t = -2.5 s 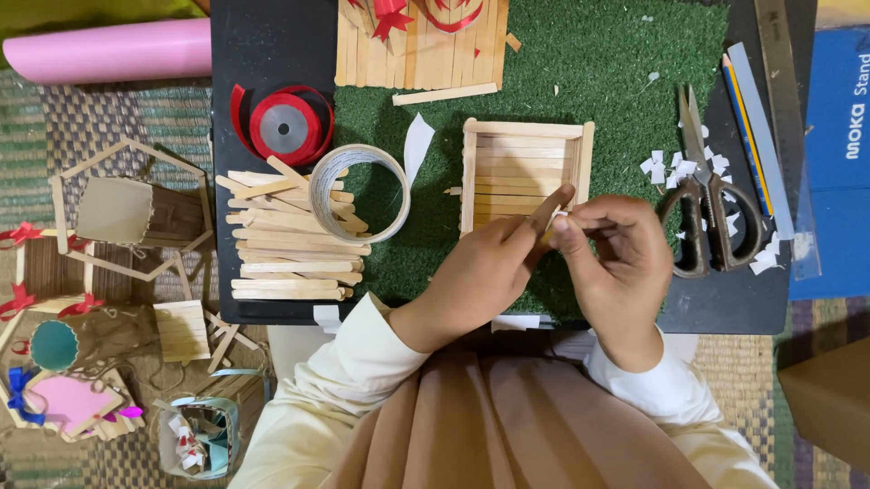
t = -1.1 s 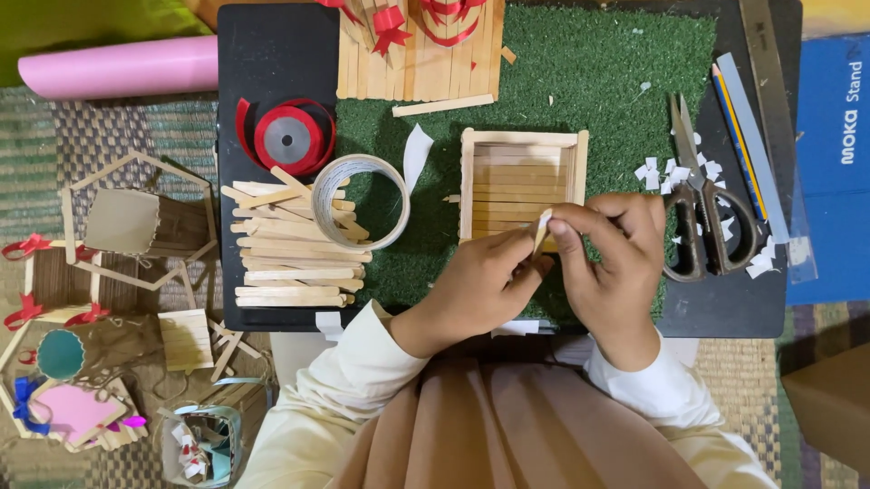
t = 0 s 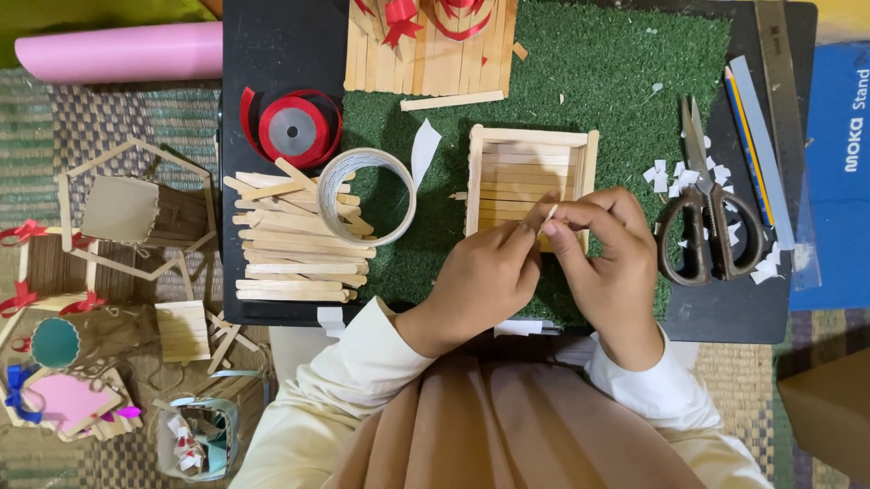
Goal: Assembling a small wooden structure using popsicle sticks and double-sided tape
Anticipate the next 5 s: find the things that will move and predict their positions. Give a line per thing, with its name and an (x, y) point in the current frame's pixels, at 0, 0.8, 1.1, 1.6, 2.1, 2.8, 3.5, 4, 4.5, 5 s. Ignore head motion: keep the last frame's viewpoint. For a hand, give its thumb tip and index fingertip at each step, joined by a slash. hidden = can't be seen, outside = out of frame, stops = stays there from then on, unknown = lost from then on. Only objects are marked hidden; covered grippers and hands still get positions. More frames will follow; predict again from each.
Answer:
wooden popsicle stick: (545, 224) (545, 223) (548, 219) (548, 221) (547, 223) (548, 216) (552, 245) (533, 239) (497, 190) (495, 205)
left hand: (536, 239)/(549, 213) (537, 248)/(551, 216) (527, 244)/(552, 191) (527, 244)/(549, 202) (532, 246)/(552, 204) (532, 241)/(553, 186) (558, 272)/(576, 213) (550, 261)/(568, 204) (506, 212)/(517, 167) (492, 225)/(465, 140)
right hand: (549, 220)/(548, 207) (557, 214)/(553, 204) (558, 212)/(554, 211) (569, 211)/(556, 210) (569, 205)/(557, 209) (562, 209)/(560, 207) (679, 188)/(682, 180) (596, 213)/(590, 206) (523, 229)/(525, 224) (526, 225)/(530, 201)

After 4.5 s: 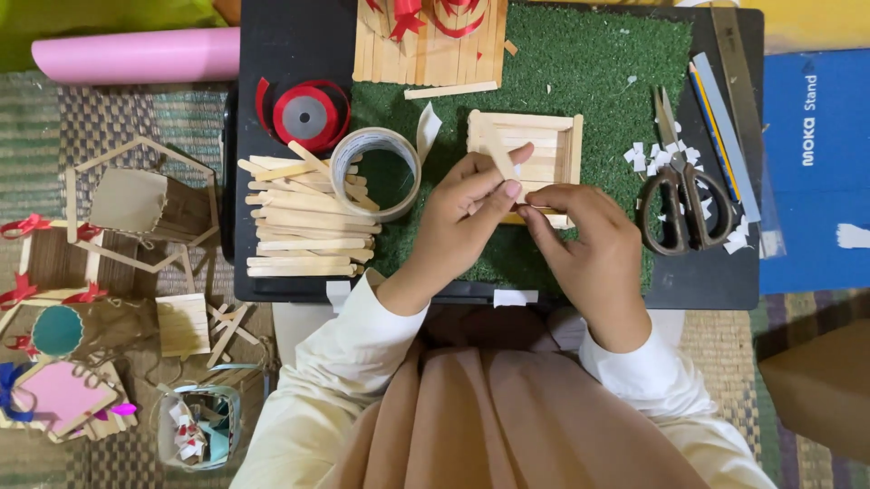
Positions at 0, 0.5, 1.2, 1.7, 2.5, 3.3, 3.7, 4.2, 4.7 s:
square popsicle stick box: (525, 167) (525, 167) (525, 167) (541, 170) (541, 170) (543, 167) (545, 162) stops
left hand: (516, 186)/(525, 147) (501, 202)/(477, 124) (483, 207)/(472, 114) (482, 210)/(491, 125) (490, 220)/(493, 121) (495, 218)/(493, 106) (493, 215)/(485, 104) (495, 209)/(482, 96) (497, 211)/(482, 97)
right hand: (529, 206)/(532, 199) (531, 203)/(535, 180) (523, 155)/(534, 140) (519, 147)/(529, 129) (515, 152)/(521, 142) (509, 157)/(506, 139) stops

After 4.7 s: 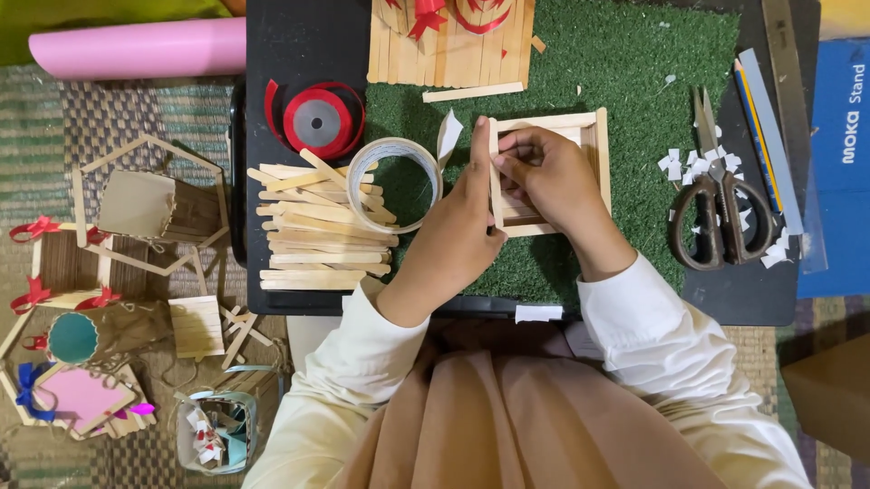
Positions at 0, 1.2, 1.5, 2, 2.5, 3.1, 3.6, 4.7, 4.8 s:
small bunch of popsicle sticks: hidden hidden hidden hidden hidden (324, 261) (396, 186) (494, 249) (499, 255)
small white tape piece: hidden hidden hidden hidden hidden hidden hidden (356, 158) (372, 167)
left hand: (495, 227)/(480, 110) (488, 234)/(487, 124) (499, 226)/(513, 129) (623, 400)/(649, 367) (630, 434)/(661, 412) (619, 438)/(656, 425) (558, 387)/(555, 384) (391, 195)/(349, 129) (407, 202)/(366, 132)
right hand: (504, 164)/(502, 149) (501, 164)/(493, 126) (574, 131)/(554, 109) (473, 236)/(453, 219) (350, 261)/(335, 225) (360, 253)/(353, 243) (443, 232)/(441, 210) (546, 270)/(531, 252) (541, 272)/(531, 256)

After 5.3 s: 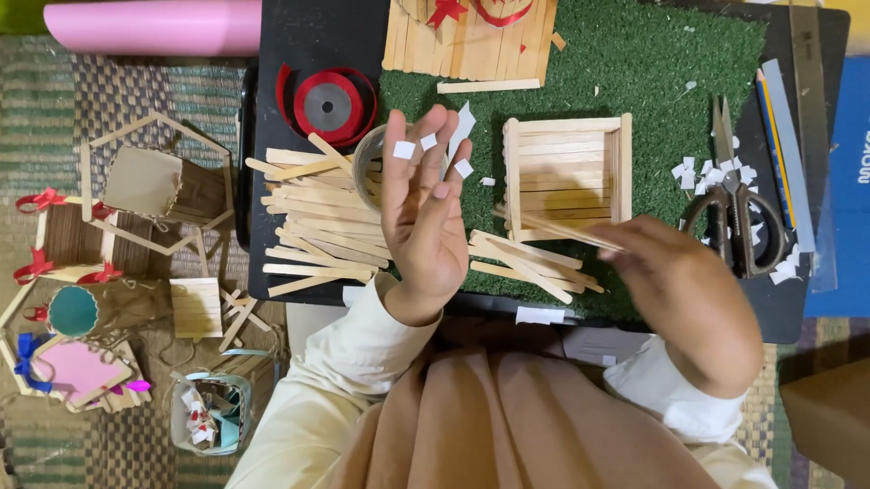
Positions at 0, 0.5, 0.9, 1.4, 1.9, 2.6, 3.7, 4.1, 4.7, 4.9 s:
wooden popsicle stick: (560, 230) (475, 233) (504, 279) (497, 284) (488, 236) (494, 218) (506, 233) (512, 241) (497, 235) (483, 206)
small white tape piece: (464, 168) (518, 188) (564, 204) (564, 230) (599, 174) (575, 215) (562, 217) (552, 217) (556, 216) (551, 204)
small white tape piece: (428, 141) (506, 149) (516, 168) (532, 195) (485, 150) hidden hidden hidden hidden (487, 175)
small white tape piece: (404, 149) (463, 153) (538, 233) (500, 246) (457, 171) (485, 169) (505, 189) (518, 196) (491, 192) (455, 152)
left hand: (450, 191)/(403, 117) (482, 207)/(464, 116) (542, 272)/(550, 213) (533, 272)/(502, 224) (512, 228)/(454, 132) (524, 213)/(486, 136) (528, 219)/(504, 149) (536, 226)/(517, 158) (526, 226)/(486, 147) (505, 201)/(446, 119)
right hand: (618, 263)/(591, 224) (538, 281)/(536, 210) (557, 225)/(553, 213) (570, 240)/(570, 242) (557, 245)/(603, 181) (582, 210)/(593, 209) (577, 217)/(635, 193) (568, 214)/(626, 192) (566, 211)/(621, 186) (579, 204)/(588, 189)

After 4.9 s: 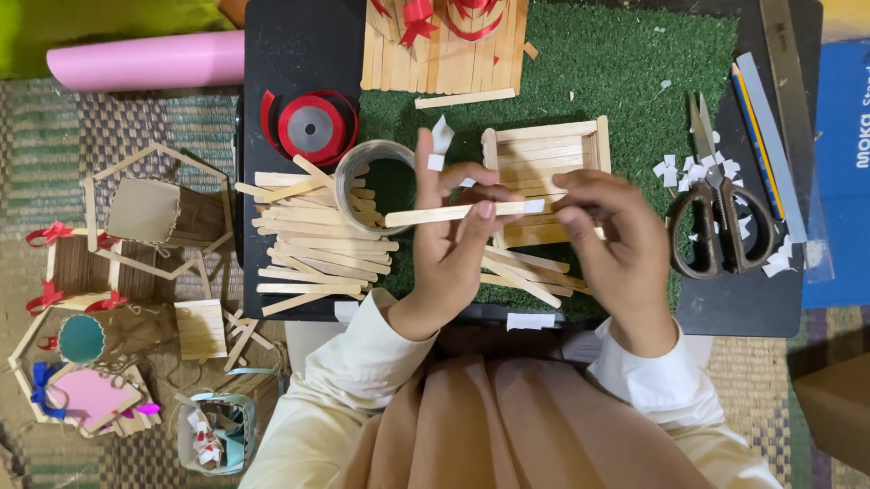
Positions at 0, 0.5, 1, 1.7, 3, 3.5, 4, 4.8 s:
wooden popsicle stick: (468, 212) (477, 227) (486, 208) (534, 231) (556, 241) hidden hidden (558, 227)
small white tape piece: (534, 206) (537, 218) (533, 253) hidden hidden hidden hidden hidden
small white tape piece: (468, 182) (477, 197) (517, 184) (562, 204) (577, 212) (577, 215) (583, 219) (566, 208)
small white tape piece: (435, 162) (453, 181) (481, 161) hidden hidden hidden hidden hidden
left hand: (486, 207)/(426, 130) (503, 220)/(438, 146) (505, 209)/(476, 129) (551, 239)/(560, 163) (545, 253)/(578, 190) (543, 249)/(583, 190) (543, 249)/(590, 203) (542, 257)/(553, 181)
right hand: (565, 205)/(572, 189) (550, 203)/(538, 205) (605, 185)/(589, 176) (562, 208)/(565, 208) (585, 213)/(581, 216) (581, 214)/(580, 219) (582, 221)/(588, 234) (570, 213)/(574, 205)

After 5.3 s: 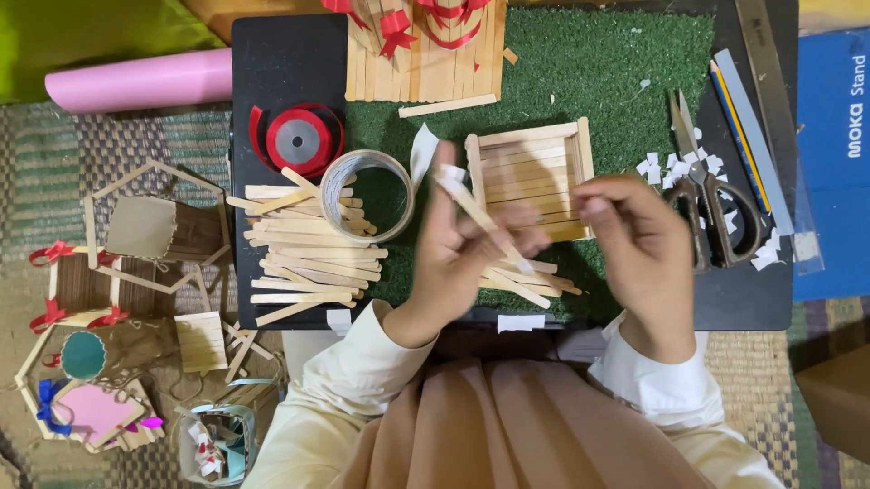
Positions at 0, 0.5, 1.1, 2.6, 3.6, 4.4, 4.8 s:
wooden popsicle stick: (485, 221) (461, 212) (453, 209) (449, 222) (485, 205) (532, 228) (531, 226)
small white tape piece: (525, 266) (518, 225) (514, 223) (515, 223) hidden hidden hidden
small white tape piece: (450, 177) (401, 200) (392, 194) (384, 222) (442, 164) (538, 199) (535, 201)
small white tape piece: hidden (425, 170) (421, 180) (426, 194) (477, 169) hidden hidden
left hand: (506, 239)/(448, 145) (505, 226)/(413, 145) (496, 226)/(408, 152) (503, 231)/(412, 162) (508, 221)/(478, 144) (529, 264)/(552, 206) (524, 259)/(535, 183)
right hand: (586, 209)/(579, 191) (531, 234)/(530, 228) (530, 228)/(538, 215) (534, 218)/(529, 216) (715, 170)/(722, 157) (553, 209)/(544, 199) (551, 204)/(544, 196)

